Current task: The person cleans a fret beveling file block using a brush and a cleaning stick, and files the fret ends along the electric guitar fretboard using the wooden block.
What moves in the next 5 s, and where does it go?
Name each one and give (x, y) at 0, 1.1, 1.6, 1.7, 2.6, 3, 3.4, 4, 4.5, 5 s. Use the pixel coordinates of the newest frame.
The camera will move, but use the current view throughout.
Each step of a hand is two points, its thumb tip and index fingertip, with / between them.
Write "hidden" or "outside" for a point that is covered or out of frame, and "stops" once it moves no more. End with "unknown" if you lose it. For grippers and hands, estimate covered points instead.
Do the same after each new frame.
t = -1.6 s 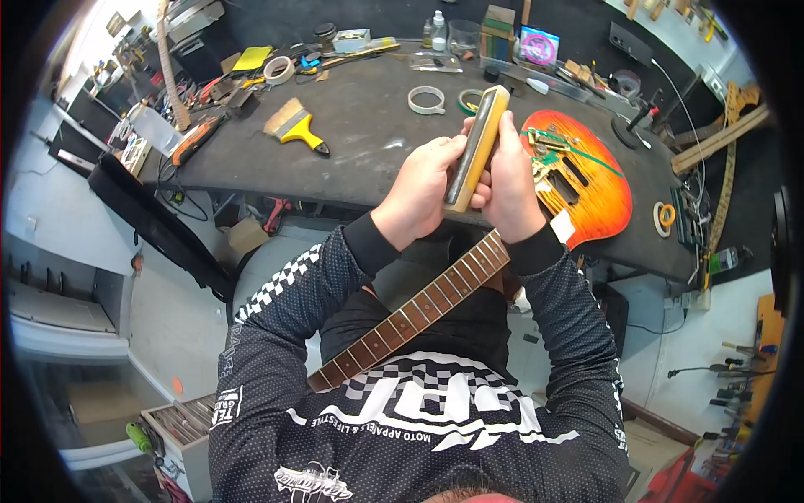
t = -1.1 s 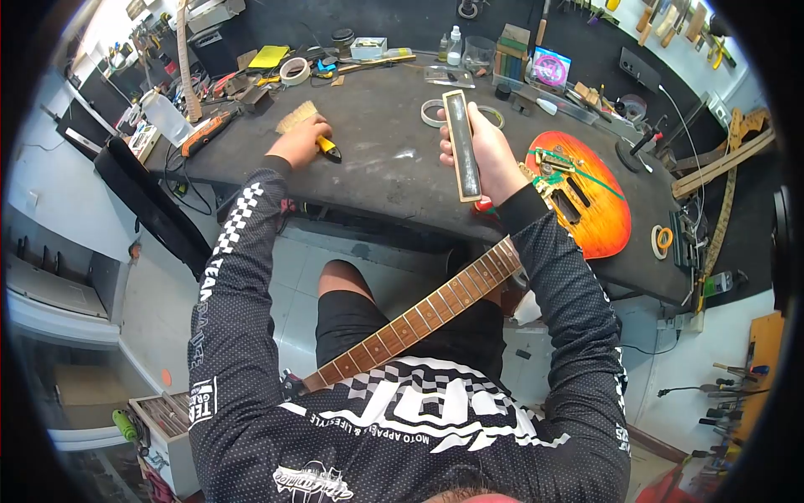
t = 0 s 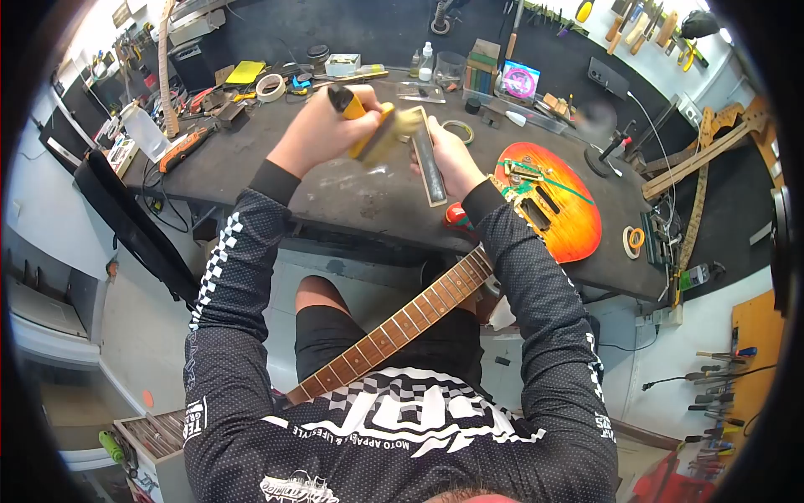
wooden fret beveling file block: (426, 156) (438, 152) (439, 147) (449, 131) (463, 140) (467, 142) (460, 145) (456, 124) (452, 157) (497, 167)
yellow-handled paintbrush: (371, 127) (377, 136) (375, 133) (376, 166) (384, 192) (375, 149) (387, 126) (395, 168) (389, 119) (321, 142)
left hand: (377, 116)/(375, 111) (362, 103)/(367, 107) (352, 112)/(358, 115) (359, 137)/(363, 144) (389, 176)/(381, 180) (366, 127)/(365, 128) (372, 117)/(372, 123) (380, 147)/(380, 153) (388, 107)/(380, 114) (324, 154)/(328, 145)
right hand: (431, 117)/(406, 133) (452, 104)/(419, 116) (458, 101)/(423, 107) (470, 101)/(437, 104) (491, 102)/(462, 103) (492, 102)/(457, 102) (486, 103)/(447, 102) (478, 106)/(439, 107) (471, 110)/(435, 115) (516, 117)/(478, 117)

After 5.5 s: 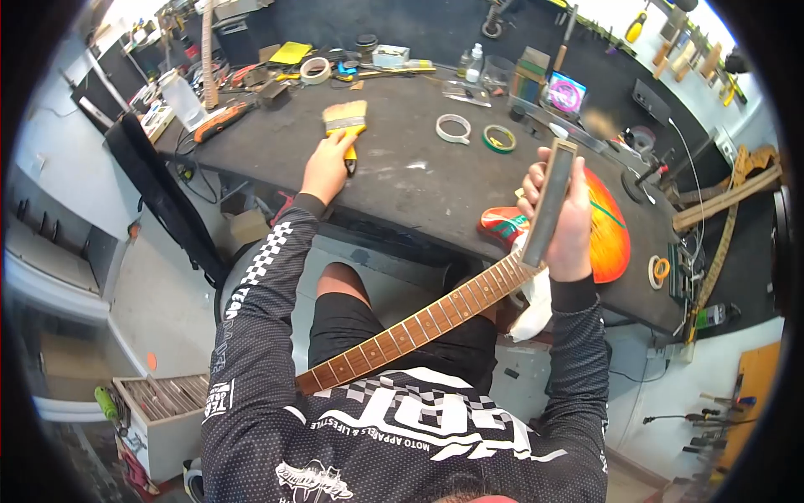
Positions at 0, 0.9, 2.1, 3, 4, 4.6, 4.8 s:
wooden fret beveling file block: (549, 204) (637, 257) (597, 245) (481, 186) (482, 174) (479, 177) (465, 178)
flat brown cleaning stick: (394, 72) (401, 68) (369, 97) (459, 121) (427, 138) (449, 134) (449, 105)
left hand: (341, 156)/(353, 137) (372, 79)/(368, 73) (381, 61)/(390, 41) (436, 153)/(445, 122) (396, 170)/(416, 136) (409, 166)/(431, 134) (410, 153)/(427, 115)
right hand: (581, 158)/(540, 152) (660, 229)/(640, 215) (621, 205)/(593, 200) (500, 137)/(465, 140) (501, 123)/(475, 133) (495, 123)/(469, 132) (481, 127)/(451, 135)

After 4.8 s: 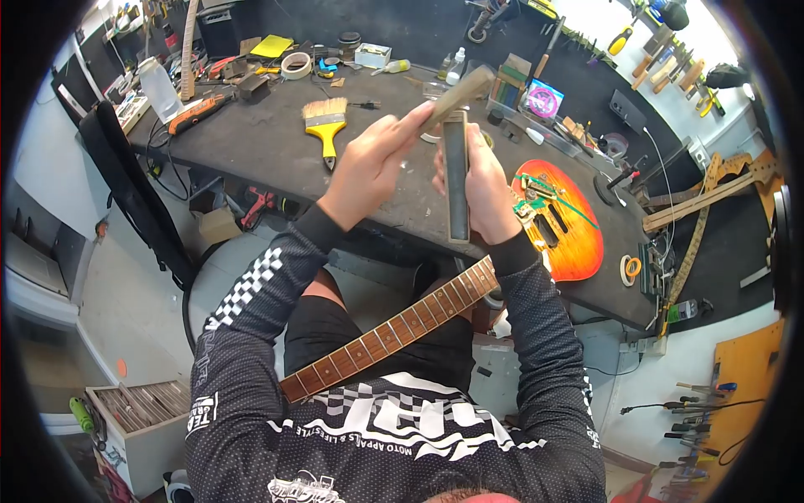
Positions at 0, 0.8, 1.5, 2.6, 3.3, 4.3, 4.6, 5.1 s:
wooden fret beveling file block: (456, 176) (463, 175) (482, 151) (492, 141) (494, 141) (478, 147) (485, 147) (523, 144)
flat brown cleaning stick: (446, 104) (467, 104) (477, 151) (491, 167) (494, 188) (495, 204) (489, 201) (437, 210)
left hand: (404, 149)/(426, 113) (426, 144)/(446, 103) (436, 184)/(461, 145) (438, 197)/(472, 161) (439, 208)/(473, 179) (433, 222)/(474, 198) (421, 222)/(460, 198) (392, 224)/(430, 204)
right hand: (474, 127)/(443, 133) (483, 120)/(448, 125) (519, 102)/(472, 101) (530, 98)/(484, 91) (540, 94)/(488, 90) (527, 103)/(477, 100) (534, 104)/(482, 101) (574, 104)/(521, 91)

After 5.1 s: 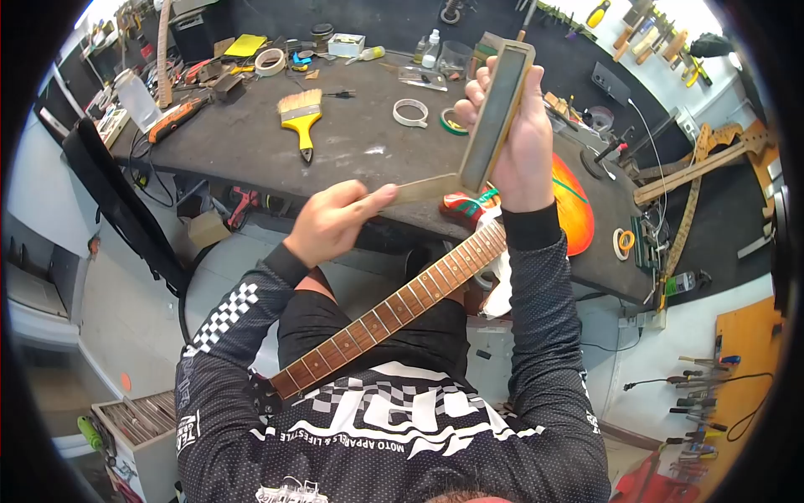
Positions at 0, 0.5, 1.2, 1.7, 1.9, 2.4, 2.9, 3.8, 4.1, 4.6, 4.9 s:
wooden fret beveling file block: (495, 116) (475, 120) (478, 138) (452, 153) (524, 156) (559, 225) (554, 231) (479, 214) (470, 217) (438, 225) (451, 236)
flat brown cleaning stick: (412, 191) (456, 187) (438, 137) (462, 72) (344, 102) (296, 91) (321, 78) stops
left hand: (367, 209)/(402, 185) (388, 207)/(426, 184) (377, 174)/(408, 136) (400, 118)/(428, 76) (327, 137)/(336, 101) (302, 108)/(289, 87) (308, 134)/(311, 123) (492, 222)/(486, 188) (485, 212)/(486, 188) (447, 238)/(449, 204) (455, 249)/(460, 214)
right hand: (546, 70)/(489, 62) (525, 71)/(467, 67) (523, 82)/(470, 75) (492, 90)/(430, 94) (573, 111)/(514, 95) (600, 187)/(555, 170) (592, 191)/(555, 175) (521, 181)/(509, 155) (506, 189)/(508, 150) (542, 181)/(554, 169) (540, 183)/(552, 172)

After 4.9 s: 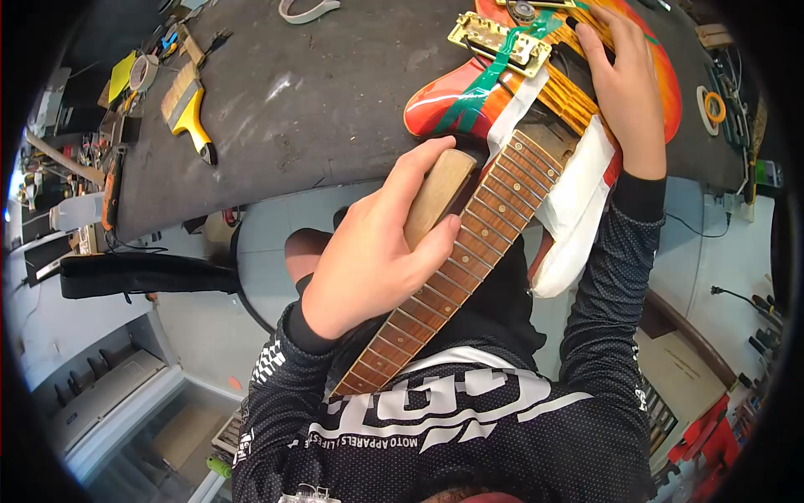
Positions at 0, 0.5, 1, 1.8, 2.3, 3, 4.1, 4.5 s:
wooden fret beveling file block: (436, 201) (467, 192) (480, 175) (483, 170) (470, 175) (487, 158) stops
left hand: (452, 226)/(443, 146) (480, 214)/(473, 130) (491, 194)/(488, 112) (491, 189)/(492, 110) (487, 198)/(471, 129) (494, 186)/(488, 99) (499, 185)/(483, 109) (494, 183)/(486, 100)
right hand: (585, 30)/(598, 6) (592, 40)/(606, 24) (599, 41)/(604, 22) (593, 61)/(598, 46) (602, 51)/(606, 26) stops

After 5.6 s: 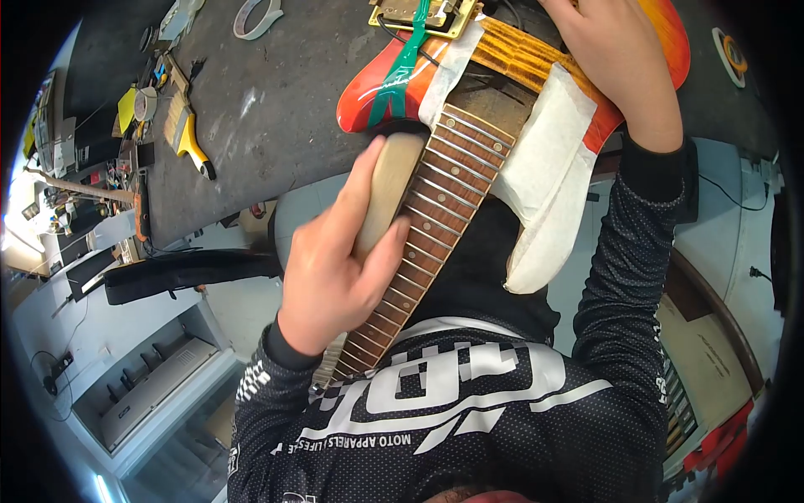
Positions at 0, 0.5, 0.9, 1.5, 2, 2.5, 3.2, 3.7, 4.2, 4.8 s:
wooden fret beveling file block: (387, 196) (385, 207) (395, 182) (371, 241) (399, 178) (372, 234) (378, 220) (403, 166) (396, 180) (414, 131)
left hand: (400, 223)/(375, 133) (392, 236)/(371, 147) (400, 220)/(379, 130) (385, 253)/(365, 171) (404, 211)/(385, 118) (387, 247)/(368, 167) (396, 234)/(376, 147) (410, 205)/(387, 113) (410, 208)/(391, 118) (427, 165)/(409, 77)
right hand: outside outside outside outside outside outside outside outside outside (551, 4)/outside

